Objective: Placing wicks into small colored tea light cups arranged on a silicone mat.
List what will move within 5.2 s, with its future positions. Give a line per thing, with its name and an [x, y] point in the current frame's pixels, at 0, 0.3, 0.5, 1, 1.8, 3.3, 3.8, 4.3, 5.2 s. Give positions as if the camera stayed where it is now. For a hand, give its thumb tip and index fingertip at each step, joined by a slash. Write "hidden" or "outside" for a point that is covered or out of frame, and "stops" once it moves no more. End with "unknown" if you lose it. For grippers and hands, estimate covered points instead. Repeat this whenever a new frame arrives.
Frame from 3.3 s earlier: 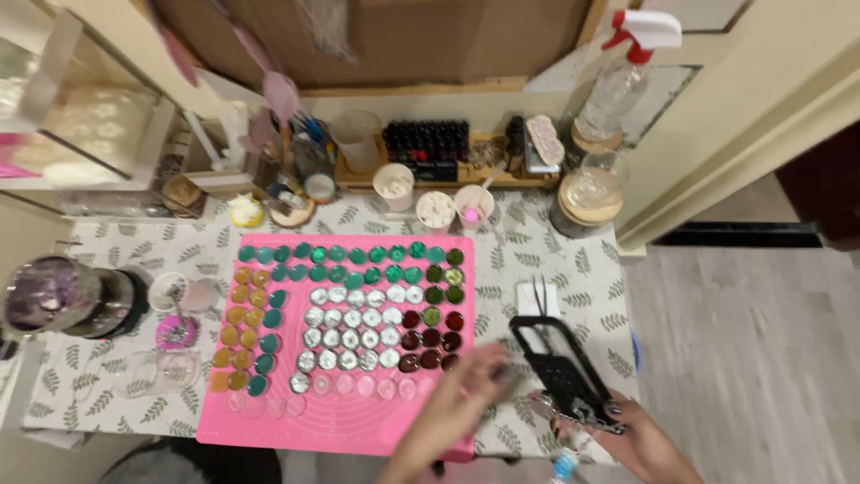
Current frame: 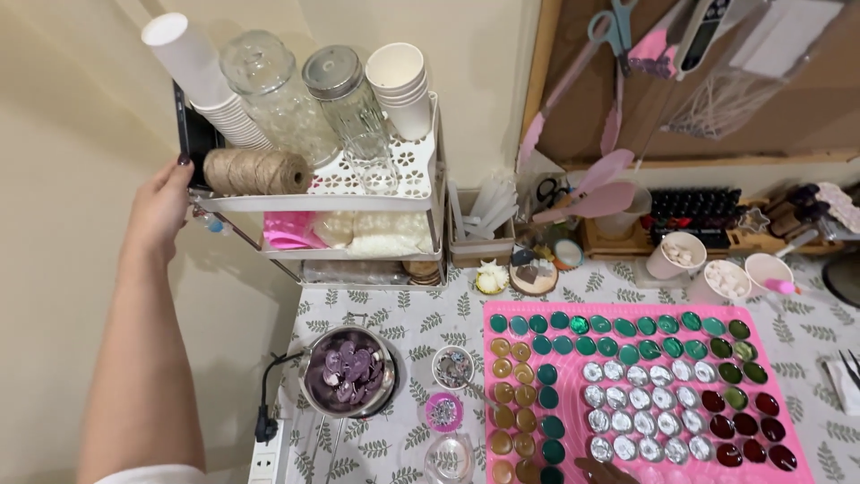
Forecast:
black phone with bead charm: [192, 137] [193, 149] [188, 154] hidden hidden hidden hidden hidden hidden
thin metal tool: [466, 382] [466, 382] [466, 382] [466, 382] [466, 382] [450, 370] [446, 412] [466, 425] [470, 448]
left hand: [184, 164]/[188, 158] [177, 167]/[169, 154] [187, 169]/[134, 153] [462, 412]/[462, 405] outside/[503, 481] [387, 465]/[376, 445] [406, 449]/[398, 426] [448, 408]/[419, 371] [476, 389]/[444, 338]

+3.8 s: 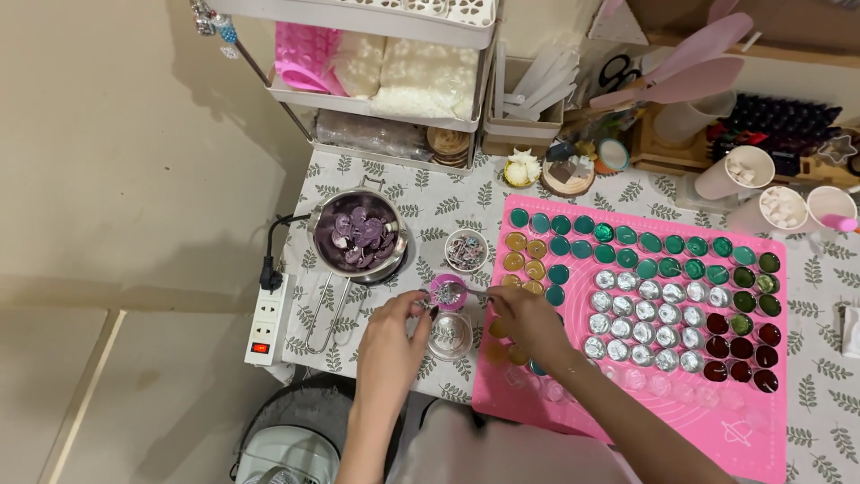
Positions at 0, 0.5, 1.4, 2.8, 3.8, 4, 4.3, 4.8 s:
paper cup of short wicks: [465, 250] [465, 250] [487, 253] [828, 425] [833, 424] [819, 414] [810, 414] [817, 411]
thin metal tool: [469, 292] [481, 308] [476, 330] [508, 350] stops
left hand: [425, 318]/[419, 296] [470, 289]/[445, 250] [497, 279]/[473, 224] [857, 446]/[807, 379] [832, 449]/[829, 373] [823, 440]/[816, 366] [807, 441]/[813, 368] [822, 436]/[814, 365]
right hand: [501, 319]/[492, 295] [492, 325]/[489, 310] [487, 340]/[478, 336] outside outside outside [838, 434]/[831, 421] outside

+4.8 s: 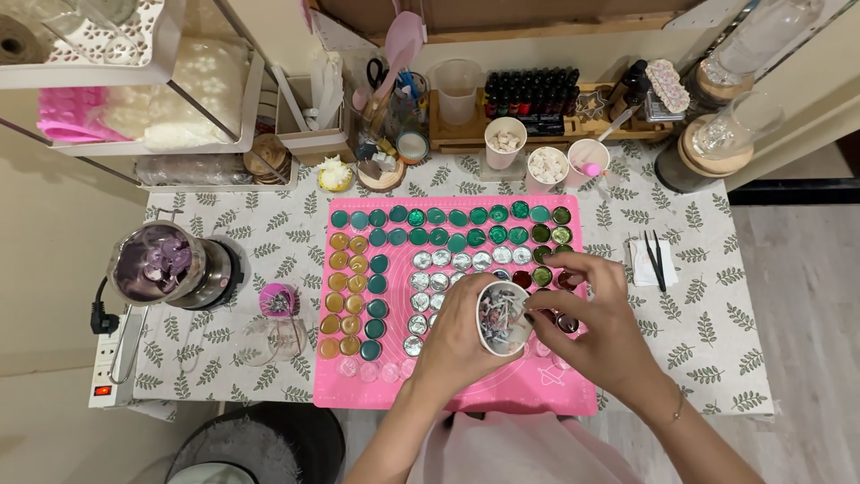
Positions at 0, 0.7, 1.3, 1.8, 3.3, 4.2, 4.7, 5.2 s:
paper cup of short wicks: [503, 319] [455, 312] [455, 322] [471, 321] [494, 328] [507, 321] [505, 321] [501, 324]
short candle wick: [524, 315] [575, 283] [569, 274] [570, 275] hidden hidden hidden hidden
short candle wick: hidden hidden hidden hidden hidden [512, 296] [526, 300] [530, 307]
left hand: [525, 340]/[494, 280] [483, 336]/[447, 281] [482, 340]/[446, 292] [499, 343]/[462, 291] [517, 349]/[490, 293] [537, 348]/[503, 286] [532, 348]/[503, 294] [525, 351]/[493, 292]
right hand: [537, 322]/[532, 303] [589, 289]/[585, 278] [579, 283]/[576, 276] [577, 284]/[575, 279] [517, 330]/[504, 320] [523, 301]/[515, 296] [535, 313]/[532, 303] [540, 317]/[537, 306]

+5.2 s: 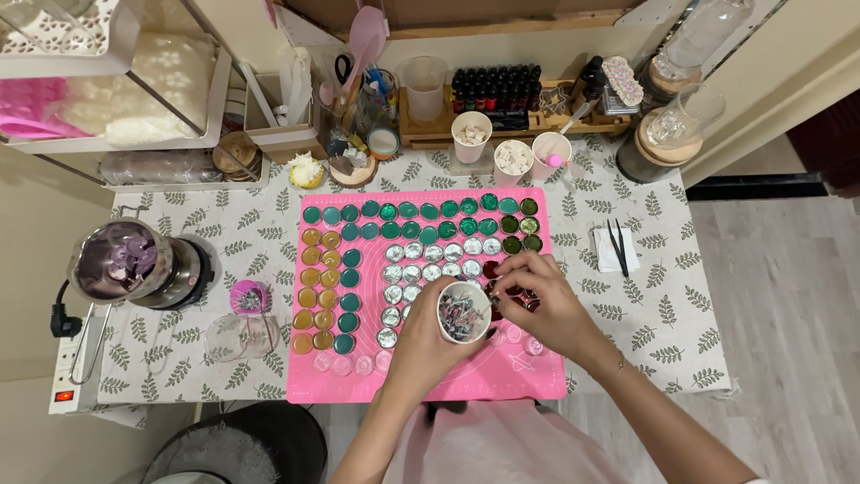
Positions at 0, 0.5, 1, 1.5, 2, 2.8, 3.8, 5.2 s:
paper cup of short wicks: [464, 312] [441, 318] [431, 328] [432, 327] [435, 324] [450, 325] [457, 327] [446, 309]
short candle wick: [492, 294] [513, 257] [519, 258] [517, 264] hidden hidden hidden hidden
left hand: [488, 337]/[456, 281] [464, 340]/[434, 290] [453, 349]/[423, 302] [456, 350]/[425, 302] [459, 346]/[428, 299] [473, 343]/[444, 292] [479, 348]/[454, 294] [472, 332]/[444, 284]
right hand: [501, 304]/[499, 293] [520, 264]/[517, 254] [528, 263]/[525, 256] [523, 273]/[520, 264] [537, 276]/[533, 264] [469, 324]/[460, 307] [464, 328]/[458, 317] [489, 303]/[484, 293]

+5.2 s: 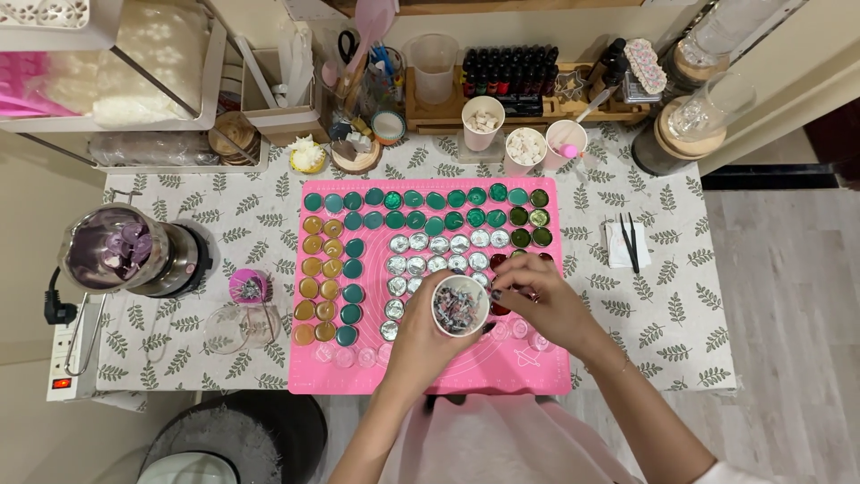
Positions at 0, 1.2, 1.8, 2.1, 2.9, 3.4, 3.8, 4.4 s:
paper cup of short wicks: [460, 305] [657, 325] [658, 320] stops
short candle wick: [490, 289] [701, 330] [623, 303] [558, 299] [516, 291] [503, 250] [505, 257] hidden
short candle wick: hidden hidden hidden hidden [463, 275] [426, 276] [420, 273] [462, 283]
left hand: [486, 329]/[457, 278] [645, 353]/[657, 296] [591, 294]/[596, 295] [536, 295]/[544, 292] [451, 291]/[457, 275] [415, 297]/[421, 278] [411, 294]/[417, 277] [445, 304]/[454, 287]
right hand: [502, 299]/[498, 288] [707, 342]/[709, 330] [635, 319]/[636, 306] [570, 313]/[571, 300] [521, 296]/[521, 292] [507, 256]/[508, 252] [511, 262]/[510, 258] [526, 293]/[526, 281]

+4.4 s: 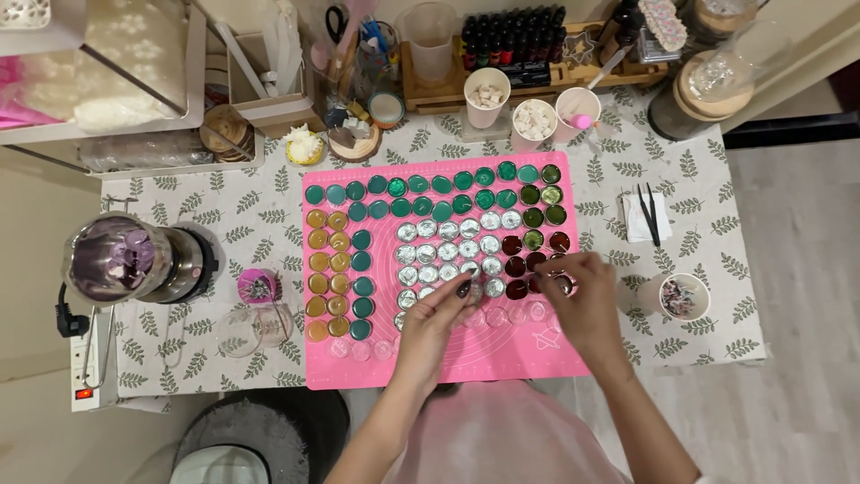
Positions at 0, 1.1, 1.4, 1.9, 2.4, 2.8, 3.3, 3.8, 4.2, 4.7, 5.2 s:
short candle wick: [474, 273] [526, 286] [519, 267] [582, 275] [569, 231] [551, 196] [555, 192] [546, 194] hidden hidden hidden
left hand: [458, 296]/[466, 277] [488, 310]/[485, 285] [449, 309]/[446, 285] [433, 306]/[435, 291] [434, 297]/[439, 286] [421, 304]/[427, 294] [415, 305]/[420, 296] [416, 305]/[422, 296] [421, 304]/[423, 291] [526, 309]/[521, 282] [640, 349]/[643, 315]
right hand: [541, 279]/[542, 268] [531, 297]/[531, 285] [521, 274]/[523, 269] [585, 283]/[589, 277] [575, 236]/[577, 231] [554, 198]/[559, 196] [561, 193]/[565, 190] [553, 197]/[554, 193] [584, 199]/[586, 192] [688, 318]/[691, 303] [665, 288]/[667, 285]

